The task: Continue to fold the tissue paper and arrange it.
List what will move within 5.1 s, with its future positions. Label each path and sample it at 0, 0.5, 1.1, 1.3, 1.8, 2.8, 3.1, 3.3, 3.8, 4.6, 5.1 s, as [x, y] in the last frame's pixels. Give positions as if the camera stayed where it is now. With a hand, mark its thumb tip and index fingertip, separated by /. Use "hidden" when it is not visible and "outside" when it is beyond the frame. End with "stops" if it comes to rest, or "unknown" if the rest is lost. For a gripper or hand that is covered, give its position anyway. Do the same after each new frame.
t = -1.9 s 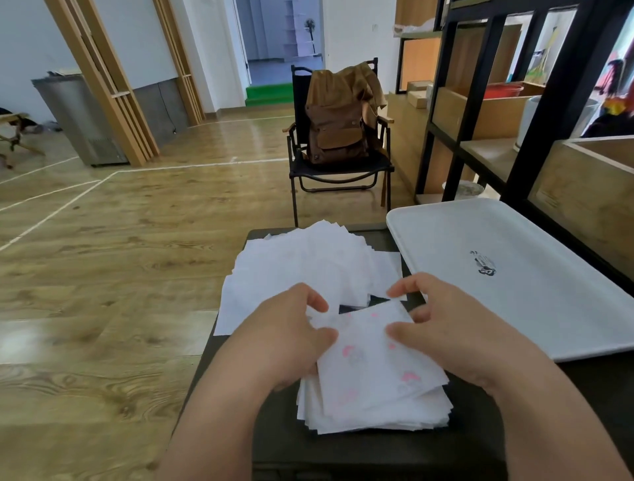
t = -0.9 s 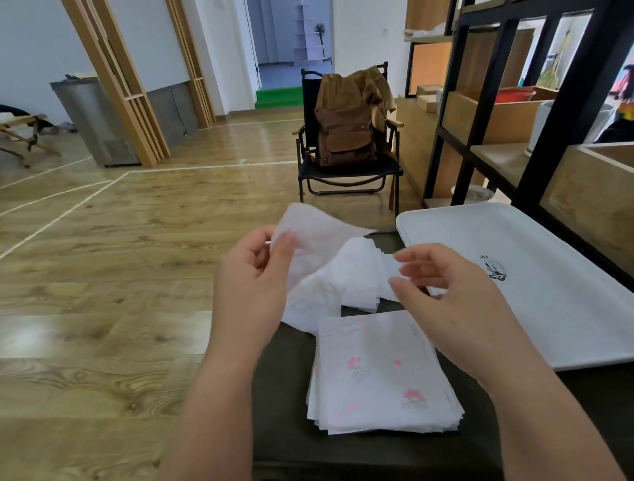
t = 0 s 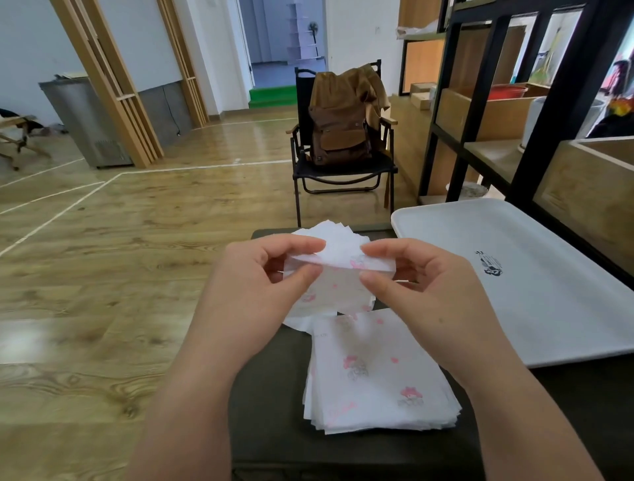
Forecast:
white tissue with pink flowers: [335, 278] [352, 276] [376, 375] [381, 375] [381, 375] [381, 375] [381, 375] [381, 375] [381, 375] [381, 375] hidden
white tissue with pink flowers: hidden hidden hidden hidden [312, 272] [304, 256] [321, 245] [334, 262] [357, 292] [374, 320] [365, 373]
left hand: [320, 264]/[329, 241] [311, 239]/[311, 235] [326, 326]/[302, 343] [300, 273]/[291, 275] [301, 282]/[307, 246] [278, 237]/[286, 263] [277, 214]/[307, 222] [301, 225]/[329, 243] [321, 259]/[330, 239] [336, 262]/[333, 268] [286, 282]/[278, 277]
right hand: [360, 273]/[360, 248] [380, 241]/[379, 244] [383, 323]/[400, 331] [394, 293]/[419, 306] [387, 286]/[405, 299] [386, 278]/[397, 291] [387, 247]/[381, 217] [382, 235]/[400, 199] [364, 266]/[366, 235] [388, 264]/[384, 282] [372, 328]/[401, 320]

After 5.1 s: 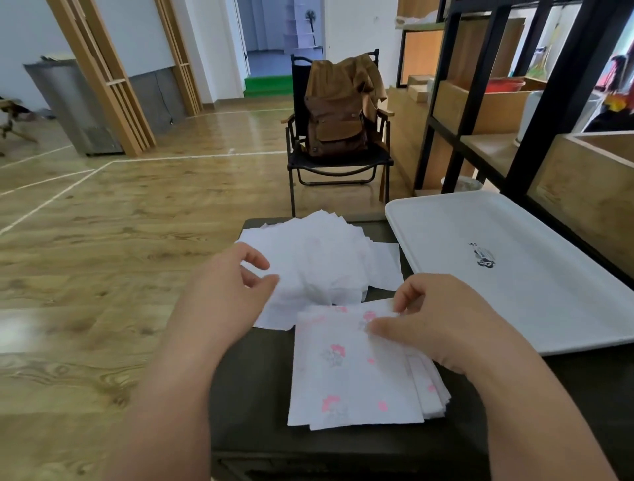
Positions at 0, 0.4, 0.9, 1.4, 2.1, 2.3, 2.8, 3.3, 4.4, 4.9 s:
white tissue with pink flowers: hidden [306, 272] [310, 268] [311, 252] [348, 263] [352, 253] [358, 264] [372, 327] [362, 372] [362, 372]
plain white tissue: hidden hidden hidden hidden hidden hidden hidden hidden [323, 270] [330, 240]
left hand: [276, 271]/[268, 266] [288, 317]/[282, 256] [277, 270]/[276, 277] [291, 197]/[305, 210] [311, 225]/[299, 186] [325, 229]/[329, 199] [332, 240]/[333, 230] [330, 254]/[324, 234] [309, 269]/[299, 297] [283, 188]/[317, 203]
right hand: [363, 318]/[392, 310] [368, 297]/[393, 299] [369, 280]/[378, 284] [343, 264]/[331, 244] [394, 227]/[373, 245] [397, 225]/[425, 190] [381, 237]/[390, 237] [386, 263]/[386, 277] [378, 264]/[390, 290] [369, 251]/[381, 216]

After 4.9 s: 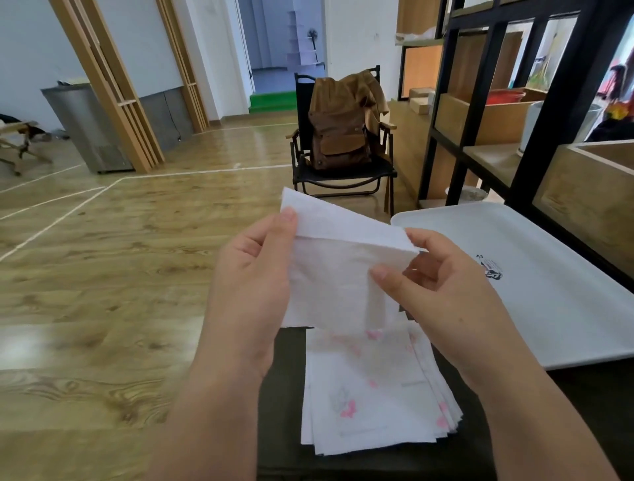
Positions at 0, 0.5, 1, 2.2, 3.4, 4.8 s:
plain white tissue: [339, 260] [353, 292] [376, 299] [378, 388] [378, 388] hidden
plain white tissue: hidden hidden hidden [324, 276] [357, 309] [374, 383]
left hand: [293, 208]/[326, 223] [323, 267]/[330, 248] [348, 256]/[332, 249] [310, 284]/[316, 293] [326, 281]/[331, 273] [323, 298]/[323, 259]
right hand: [376, 267]/[388, 233] [381, 267]/[393, 227] [409, 253]/[413, 236] [389, 286]/[402, 280] [378, 282]/[374, 274] [394, 320]/[416, 321]

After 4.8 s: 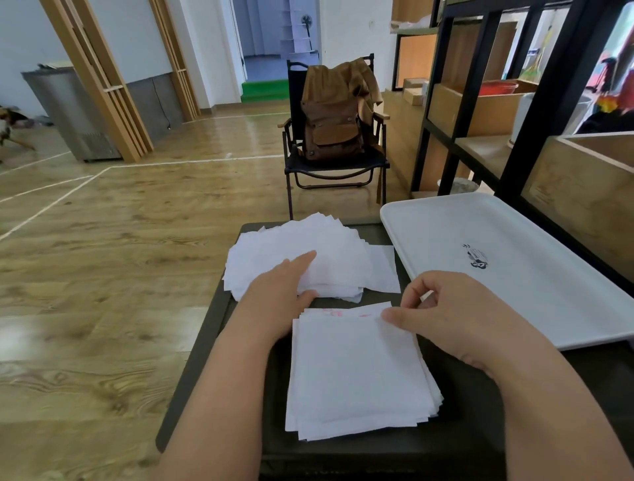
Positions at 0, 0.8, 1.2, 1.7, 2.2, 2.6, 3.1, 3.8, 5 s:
plain white tissue: [305, 258] [315, 257] [333, 270] [328, 282] [360, 321] [359, 363] [360, 372] stops
white tissue with pink flowers: hidden hidden hidden hidden hidden hidden [324, 266] [332, 270] [343, 270]
left hand: [311, 288]/[311, 248] [290, 214]/[317, 226] [293, 236]/[273, 198] [302, 249]/[309, 247] [327, 271]/[319, 265] [324, 325]/[306, 295] [325, 291]/[342, 267] [327, 282]/[337, 283] [324, 254]/[333, 253]
right hand: [380, 307]/[402, 309] [364, 260]/[387, 226] [365, 257]/[364, 224] [361, 264]/[362, 244] [393, 273]/[378, 283] [371, 324]/[387, 324] [375, 287]/[388, 298] [369, 288]/[380, 299] [388, 234]/[415, 202]

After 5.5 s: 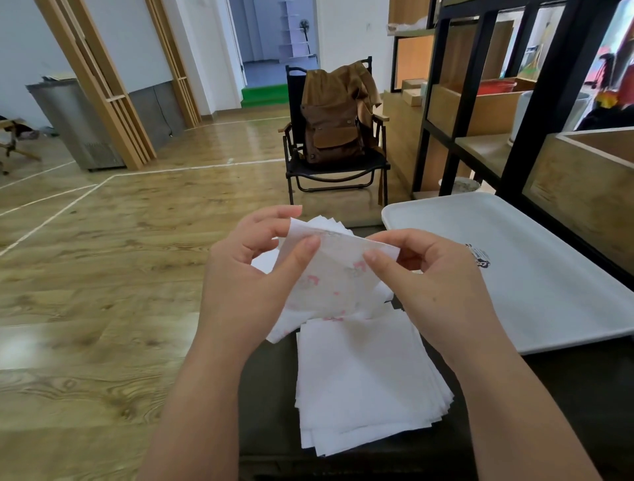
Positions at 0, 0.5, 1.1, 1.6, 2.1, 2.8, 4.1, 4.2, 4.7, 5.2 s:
white tissue with pink flowers: [335, 272] [352, 267] [369, 367] [369, 367] [369, 367] [369, 367] hidden hidden hidden hidden
white tissue with pink flowers: hidden hidden [329, 285] [333, 284] [342, 267] [339, 278] [368, 373] stops
left hand: [317, 237]/[316, 229] [307, 235]/[322, 241] [298, 290]/[275, 316] [311, 266]/[305, 279] [334, 276]/[348, 261] [322, 251]/[320, 219] [311, 285]/[284, 324] [291, 265]/[274, 273] [308, 284]/[313, 281] [295, 260]/[308, 270]
right hand: [366, 252]/[364, 244] [394, 222]/[383, 227] [384, 294]/[404, 314] [386, 270]/[404, 300] [382, 233]/[359, 243] [372, 249]/[398, 192] [375, 300]/[395, 291] [384, 281]/[407, 279] [370, 280]/[382, 285] [383, 249]/[388, 278]

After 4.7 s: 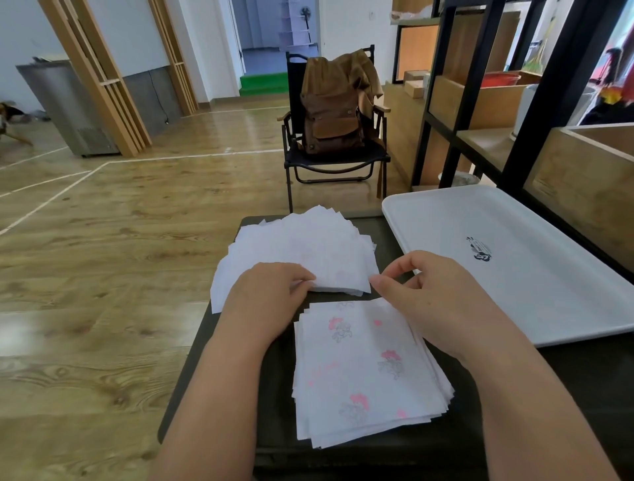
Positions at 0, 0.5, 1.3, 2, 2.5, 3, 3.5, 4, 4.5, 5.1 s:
white tissue with pink flowers: [315, 260] [316, 256] [318, 298] [335, 273] [325, 256] [377, 363] stops
white tissue with pink flowers: hidden hidden hidden hidden hidden [299, 259] [299, 259] [299, 259] [302, 265] [321, 219]
left hand: [306, 275]/[311, 272] [293, 249]/[307, 260] [294, 237]/[308, 243] [279, 222]/[307, 215] [310, 222]/[303, 228] [328, 332]/[303, 354] [310, 286]/[301, 251] [291, 267]/[292, 283] [298, 271]/[308, 269] [279, 198]/[312, 203]
right hand: [371, 270]/[382, 276] [385, 239]/[389, 269] [364, 244]/[367, 216] [374, 222]/[380, 194] [364, 234]/[361, 242] [377, 302]/[394, 317] [376, 264]/[393, 278] [372, 263]/[385, 281] [373, 259]/[384, 277] [359, 240]/[378, 201]

